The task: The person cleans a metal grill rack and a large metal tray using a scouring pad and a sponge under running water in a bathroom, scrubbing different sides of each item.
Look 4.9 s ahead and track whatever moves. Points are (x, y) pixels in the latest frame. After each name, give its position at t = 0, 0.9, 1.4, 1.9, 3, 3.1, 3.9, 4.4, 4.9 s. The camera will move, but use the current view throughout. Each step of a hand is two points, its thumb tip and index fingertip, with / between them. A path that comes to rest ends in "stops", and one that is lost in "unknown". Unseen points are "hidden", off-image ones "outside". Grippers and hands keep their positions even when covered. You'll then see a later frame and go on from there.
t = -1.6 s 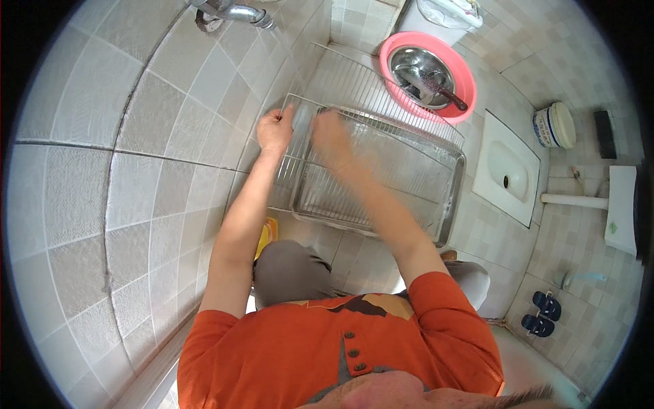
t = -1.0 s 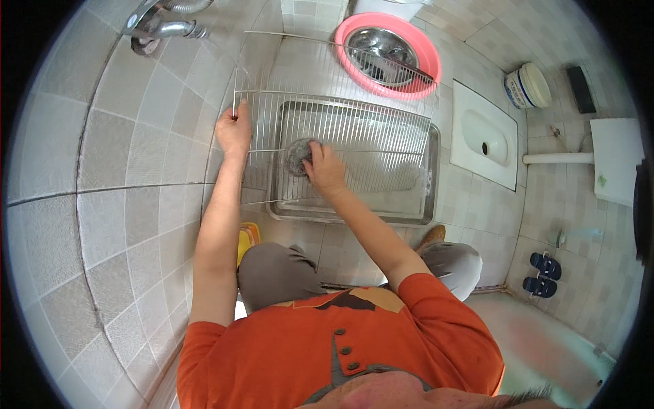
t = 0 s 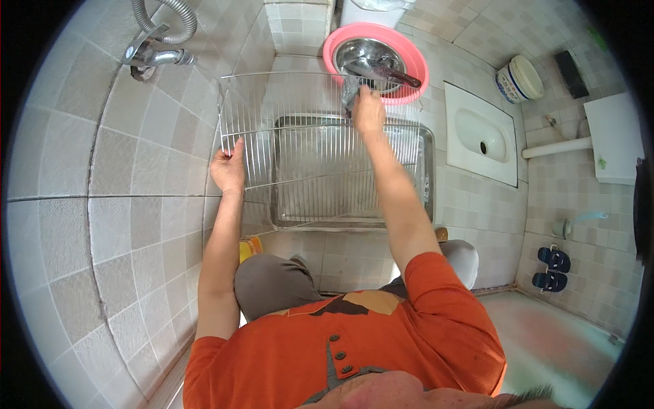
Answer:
metal wire grill rack: (317, 151) (326, 163) (319, 152) (322, 145) (259, 130) (257, 134) (253, 130) (264, 126) (272, 123)
round scouring sponge: (352, 97) (391, 211) (363, 170) (364, 143) (243, 94) (235, 101) (261, 137) hidden hidden
left hand: (240, 141)/(235, 158) (241, 143)/(240, 159) (234, 133)/(239, 152) (230, 141)/(243, 155) (228, 202)/(239, 201) (228, 206)/(236, 202) (235, 175)/(241, 167) (234, 182)/(240, 174) (246, 192)/(244, 177)
right hand: (356, 103)/(361, 94) (396, 201)/(403, 204) (371, 156)/(374, 149) (381, 129)/(387, 114) (267, 71)/(263, 54) (258, 74)/(255, 57) (291, 130)/(287, 115) (317, 155)/(312, 134) (326, 160)/(322, 146)

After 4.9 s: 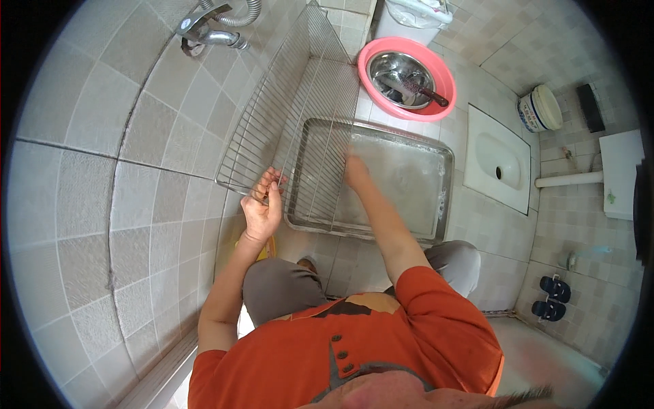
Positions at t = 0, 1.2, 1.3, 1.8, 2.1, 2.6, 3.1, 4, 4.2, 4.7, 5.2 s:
metal wire grill rack: (301, 123) (308, 144) (294, 151) (271, 162) (266, 155) (301, 138) (378, 123) (323, 134) (313, 134) (308, 140) (310, 130)
left hand: (270, 186)/(270, 171) (203, 219)/(238, 171) (221, 189)/(243, 161) (229, 196)/(224, 148) (222, 210)/(217, 159) (243, 174)/(236, 138) (301, 145)/(311, 167) (266, 188)/(277, 180) (250, 197)/(269, 187) (246, 208)/(265, 192) (249, 190)/(270, 176)
right hand: (348, 166)/(345, 152) (364, 173)/(359, 182) (362, 180)/(356, 190) (321, 184)/(315, 193) (308, 182)/(303, 190) (386, 151)/(377, 164) (466, 140)/(464, 155) (407, 79)/(416, 86) (390, 79)/(399, 86) (389, 89)/(399, 101) (390, 92)/(397, 88)

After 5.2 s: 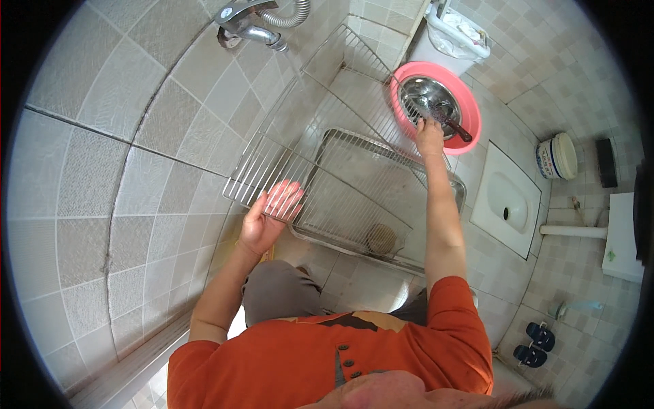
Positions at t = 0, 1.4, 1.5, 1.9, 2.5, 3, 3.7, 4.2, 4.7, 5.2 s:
metal wire grill rack: (335, 143) (331, 155) (333, 155) (333, 155) (333, 157) (332, 157) (336, 169) (341, 170) (397, 171) (485, 170)
right hand: (420, 120)/(428, 117) (322, 120)/(311, 97) (320, 120)/(310, 97) (318, 119)/(308, 98) (320, 120)/(308, 100) (313, 119)/(304, 106) (293, 112)/(308, 84) (380, 162)/(403, 157) (429, 168)/(451, 168) (435, 197)/(465, 159)

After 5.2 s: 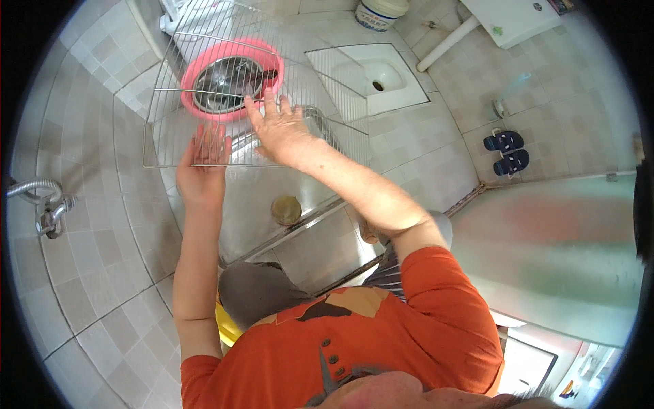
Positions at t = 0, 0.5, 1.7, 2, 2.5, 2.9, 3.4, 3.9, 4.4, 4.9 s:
metal wire grill rack: (255, 97) (310, 79) (417, 157) (403, 146) stops
round scouring sponge: (286, 210) (286, 210) (286, 210) (286, 210) (286, 210) (284, 207) (243, 193) (267, 220) (240, 195) (248, 224)
left hand: (191, 142)/(202, 126) (271, 94)/(275, 86) (190, 209)/(194, 211) (148, 212)/(146, 208) (48, 189)/(41, 183) (165, 202)/(148, 192) (213, 244)/(211, 245) (230, 251)/(231, 254) (225, 244)/(209, 230) (228, 248)/(211, 231)
right hand: (263, 151)/(253, 100) (334, 126)/(320, 90) (435, 195)/(437, 187) (392, 164)/(390, 157) (260, 177)/(260, 173) (290, 204)/(290, 201) (243, 209)/(237, 201) (279, 232)/(265, 229) (260, 210)/(247, 203) (269, 238)/(253, 234)

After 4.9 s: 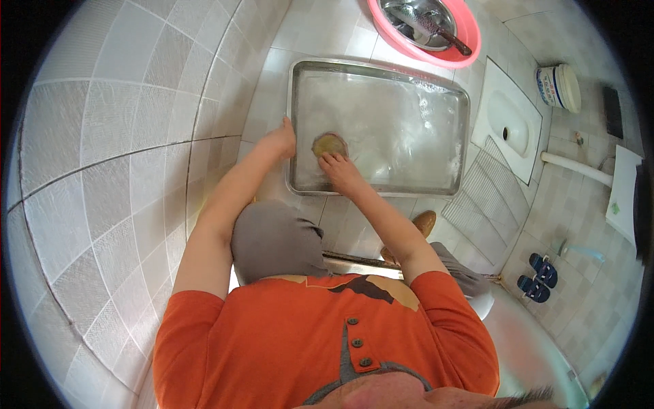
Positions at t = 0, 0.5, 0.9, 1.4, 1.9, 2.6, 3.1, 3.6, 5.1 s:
round scouring sponge: (329, 147) (308, 162) (326, 176) (397, 142) (378, 104) (321, 132) (381, 95) (441, 112) (426, 112)
left hand: (285, 149)/(281, 120) (275, 152)/(292, 123) (283, 158)/(292, 125) (291, 157)/(293, 123) (286, 153)/(295, 126) (284, 155)/(295, 135) (283, 170)/(304, 137) (283, 173)/(306, 135) (282, 170)/(309, 135)
right hand: (332, 174)/(321, 158) (308, 186)/(296, 168) (330, 198)/(317, 185) (394, 168)/(385, 150) (369, 126)/(365, 112) (316, 158)/(311, 146) (368, 114)/(365, 100) (425, 127)/(427, 109) (413, 130)/(410, 111)

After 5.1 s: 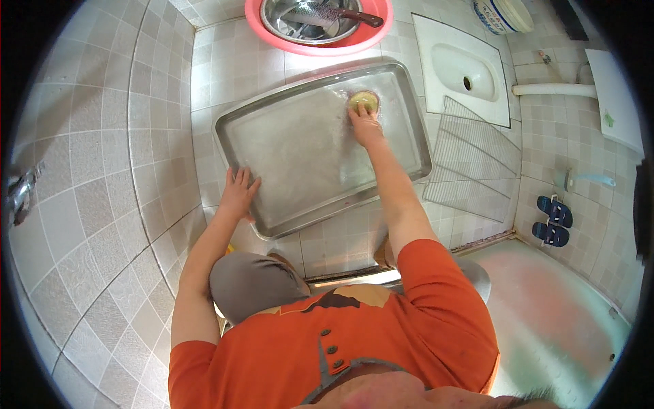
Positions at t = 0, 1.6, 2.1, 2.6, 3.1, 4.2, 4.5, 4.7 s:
round scouring sponge: (363, 103) (371, 169) (405, 129) (394, 87) (353, 74) (405, 73) (407, 105) (403, 124)
right hand: (360, 126)/(349, 108) (352, 183)/(358, 167) (392, 147)/(393, 124) (395, 87)/(399, 81) (337, 72)/(343, 68) (397, 85)/(399, 73) (399, 114)/(401, 107) (395, 129)/(396, 121)

